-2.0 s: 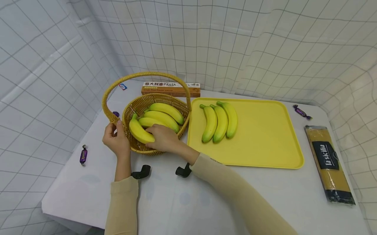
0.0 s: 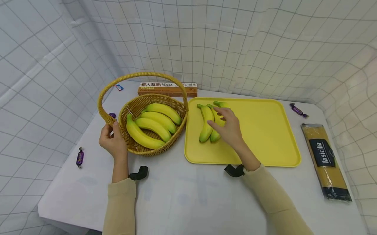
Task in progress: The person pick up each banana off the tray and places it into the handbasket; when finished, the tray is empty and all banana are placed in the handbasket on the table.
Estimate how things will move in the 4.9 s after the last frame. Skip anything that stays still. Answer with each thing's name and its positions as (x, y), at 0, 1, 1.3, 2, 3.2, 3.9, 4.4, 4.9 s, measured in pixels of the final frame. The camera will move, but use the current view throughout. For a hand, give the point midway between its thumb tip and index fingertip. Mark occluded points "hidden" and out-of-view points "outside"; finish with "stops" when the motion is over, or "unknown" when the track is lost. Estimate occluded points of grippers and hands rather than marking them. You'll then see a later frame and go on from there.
yellow banana: (224, 106) (224, 106) (224, 106) (231, 115) (227, 113) (168, 110) (157, 102) (159, 104)
right hand: (205, 115) (227, 114) (225, 116) (227, 117) (226, 115) (170, 113) (158, 103) (158, 105)

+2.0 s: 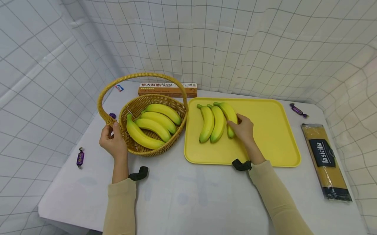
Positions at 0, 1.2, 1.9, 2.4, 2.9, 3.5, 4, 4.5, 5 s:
yellow banana: (230, 115) (226, 113) (168, 111) (157, 102) (159, 105) (160, 105) (160, 105) (160, 108) (162, 109)
right hand: (227, 117) (226, 115) (170, 113) (157, 104) (158, 106) (159, 106) (160, 105) (159, 108) (171, 116)

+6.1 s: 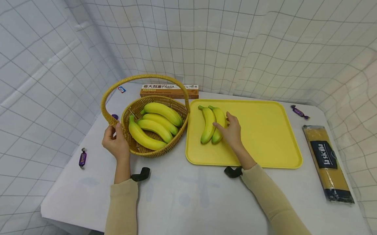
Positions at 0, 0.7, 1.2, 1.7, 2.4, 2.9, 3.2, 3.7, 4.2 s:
yellow banana: (220, 121) (221, 121) (222, 121) (226, 120) (223, 122) (178, 117) (163, 111) (158, 112) (156, 115)
right hand: (215, 117) (215, 120) (217, 120) (222, 119) (218, 121) (175, 117) (158, 110) (152, 111) (152, 114)

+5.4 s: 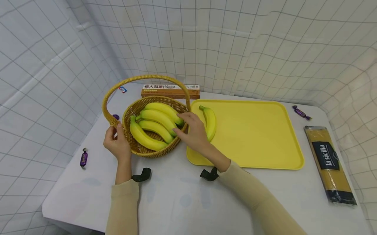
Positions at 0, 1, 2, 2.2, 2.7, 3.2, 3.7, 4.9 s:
yellow banana: (211, 122) (211, 122) (211, 122) (211, 121) (212, 122) (215, 118) (216, 124) (149, 118)
right hand: (169, 122) (206, 115) (205, 120) (205, 120) (206, 121) (212, 117) (212, 124) (146, 117)

